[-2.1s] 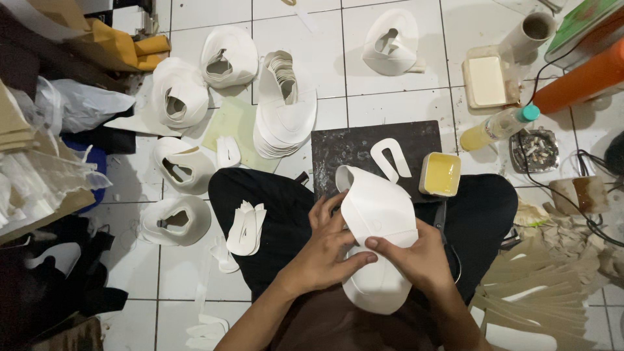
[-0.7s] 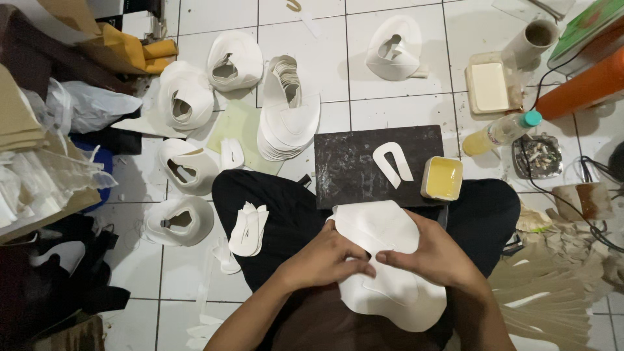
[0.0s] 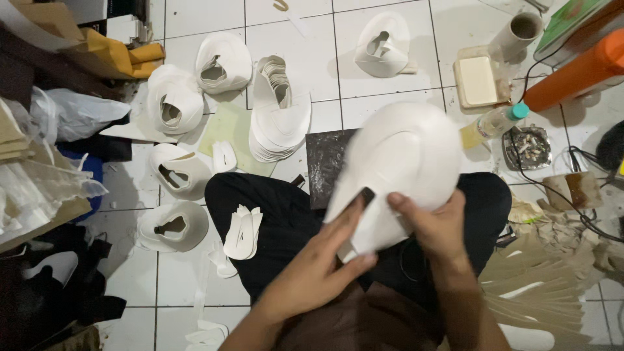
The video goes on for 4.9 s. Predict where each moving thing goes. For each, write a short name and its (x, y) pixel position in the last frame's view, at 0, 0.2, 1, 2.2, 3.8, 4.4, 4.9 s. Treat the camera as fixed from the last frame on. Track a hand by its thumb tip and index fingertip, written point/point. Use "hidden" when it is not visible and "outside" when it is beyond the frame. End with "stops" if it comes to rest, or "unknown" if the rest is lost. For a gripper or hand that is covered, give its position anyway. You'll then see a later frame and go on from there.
white shoe upper: (395, 175) (389, 194) (346, 197) (349, 197) (312, 222) (171, 94) (170, 95)
left hand: (367, 262)/(363, 215) (337, 243)/(323, 211) (319, 187)/(328, 188) (311, 213)/(315, 209) (279, 207)/(275, 196) (196, 128)/(174, 109) (436, 238)/(415, 228)
right hand: (391, 203)/(408, 189) (395, 221)/(403, 193) (377, 201)/(374, 176) (384, 210)/(381, 194) (357, 201)/(332, 205) (387, 219)/(369, 222) (422, 202)/(408, 202)

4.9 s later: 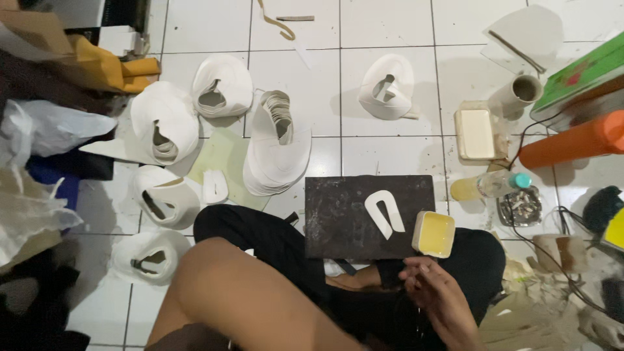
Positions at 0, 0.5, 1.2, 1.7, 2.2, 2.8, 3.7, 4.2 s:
white shoe upper: (386, 87) (386, 87) (387, 42) (375, 258) (355, 250) (356, 263) (365, 283) (363, 286)
left hand: (439, 314)/(416, 298) (415, 135)/(419, 125) (378, 66)/(375, 62) outside/(368, 348) (325, 283)/(327, 291) (316, 300)/(315, 299) (346, 298)/(345, 284) (346, 304)/(347, 291)
right hand: (424, 271)/(409, 267) (466, 286)/(450, 280) (456, 299)/(442, 290) (396, 247)/(366, 240) (389, 295)/(386, 276) (387, 306)/(390, 291) (395, 311)/(393, 295) (391, 314)/(391, 300)

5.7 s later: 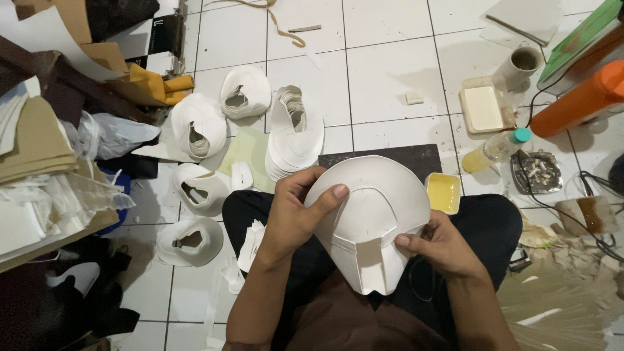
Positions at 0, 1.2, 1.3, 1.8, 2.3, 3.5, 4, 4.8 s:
white shoe upper: (369, 218) (364, 197) (362, 195) (268, 185) (271, 180) (298, 170) (312, 172) (364, 193)
white U-shaped piece: (394, 170) (394, 170) (394, 170) (394, 170) (388, 173) (357, 203) (364, 214) (416, 209)
left hand: (344, 192)/(341, 193) (333, 189)/(346, 179) (333, 188)/(345, 179) (237, 180)/(241, 169) (247, 177)/(255, 170) (329, 200)/(309, 177) (337, 210)/(321, 186) (352, 190)/(362, 190)
right hand: (397, 244)/(391, 228) (413, 196)/(397, 184) (409, 196)/(395, 182) (347, 262)/(331, 242) (384, 193)/(389, 180) (380, 202)/(376, 190) (379, 209)/(369, 191) (424, 214)/(424, 219)

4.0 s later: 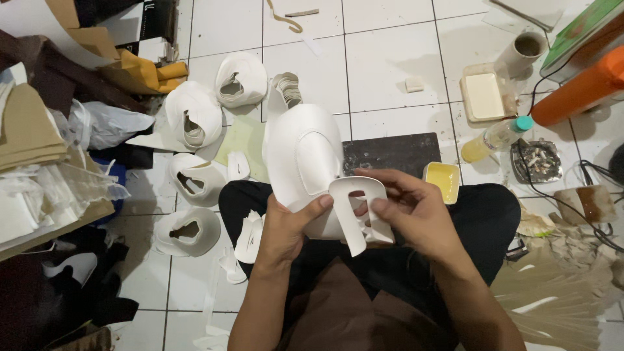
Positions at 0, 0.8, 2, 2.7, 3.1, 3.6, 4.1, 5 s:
white shoe upper: (306, 164) (365, 184) (368, 177) (354, 175) (355, 173) (339, 160) stops
white U-shaped piece: (359, 207) (414, 201) (399, 196) (370, 185) (371, 186) (358, 190) hidden hidden
stack of white U-shaped pieces: (238, 166) (238, 166) (234, 164) (213, 140) (218, 156) (249, 161) (306, 156) (321, 165)
left hand: (332, 202)/(317, 178) (349, 182)/(359, 181) (244, 176)/(230, 173) (268, 162)/(284, 137) (279, 180)/(294, 147) (299, 185)/(325, 148) (316, 188)/(332, 160) (331, 186)/(344, 174)
right hand: (375, 202)/(365, 183) (421, 206)/(421, 211) (410, 185)/(403, 189) (370, 184)/(381, 184) (369, 188)/(386, 171) (378, 191)/(389, 184) (374, 185)/(385, 180) (386, 172)/(397, 173)

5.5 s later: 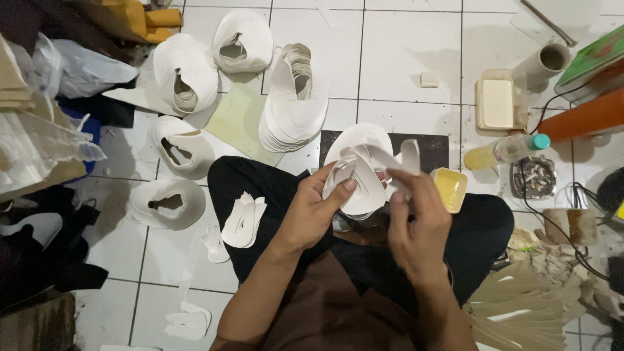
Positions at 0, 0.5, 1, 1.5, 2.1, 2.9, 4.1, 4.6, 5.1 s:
stack of white U-shaped pieces: (367, 177) (369, 176) (375, 176) (373, 176) (382, 171) (376, 177) (363, 174) (268, 121) (238, 127)
left hand: (354, 185)/(358, 170) (346, 198)/(355, 179) (343, 193)/(354, 173) (345, 185)/(355, 184) (342, 180)/(358, 171) (329, 170)/(354, 167) (351, 183)/(316, 150) (274, 127)/(270, 129) (233, 121)/(221, 134)
right hand: (402, 191)/(391, 180) (399, 181)/(397, 191) (427, 183)/(418, 176) (388, 190)/(391, 191) (413, 191)/(426, 192) (388, 191)/(399, 193) (375, 194)/(393, 168) (369, 180)/(373, 157) (401, 194)/(401, 182)

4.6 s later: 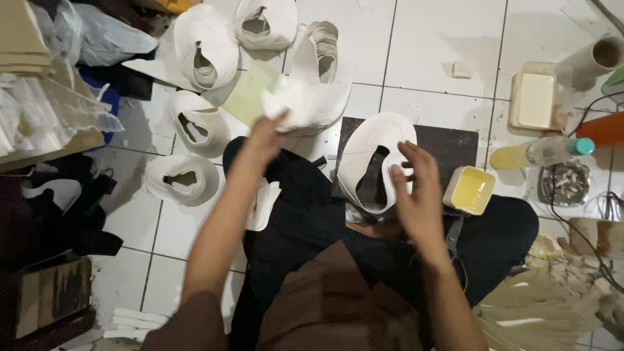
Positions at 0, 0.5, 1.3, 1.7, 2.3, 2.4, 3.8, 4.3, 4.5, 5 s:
stack of white U-shaped pieces: (290, 103) (257, 107) stops
stack of white U-shaped pieces: hidden hidden (225, 220) (222, 218) (373, 183) (391, 184) (379, 175) (378, 172) (378, 167) (395, 175)
left hand: (295, 110)/(290, 112) (252, 101)/(239, 113) (233, 231)/(205, 240) (222, 223)/(213, 228) (378, 200)/(379, 178) (382, 193)/(397, 193) (351, 173)/(378, 161) (350, 173)/(378, 164) (343, 163)/(372, 158) (385, 193)/(389, 177)
right hand: (394, 174)/(401, 150) (425, 191)/(427, 178) (380, 212)/(378, 206) (388, 221)/(386, 215) (384, 216)/(403, 193) (397, 213)/(415, 196) (497, 211)/(498, 207) (396, 208)/(414, 201) (442, 226)/(454, 211) (428, 207)/(434, 199)

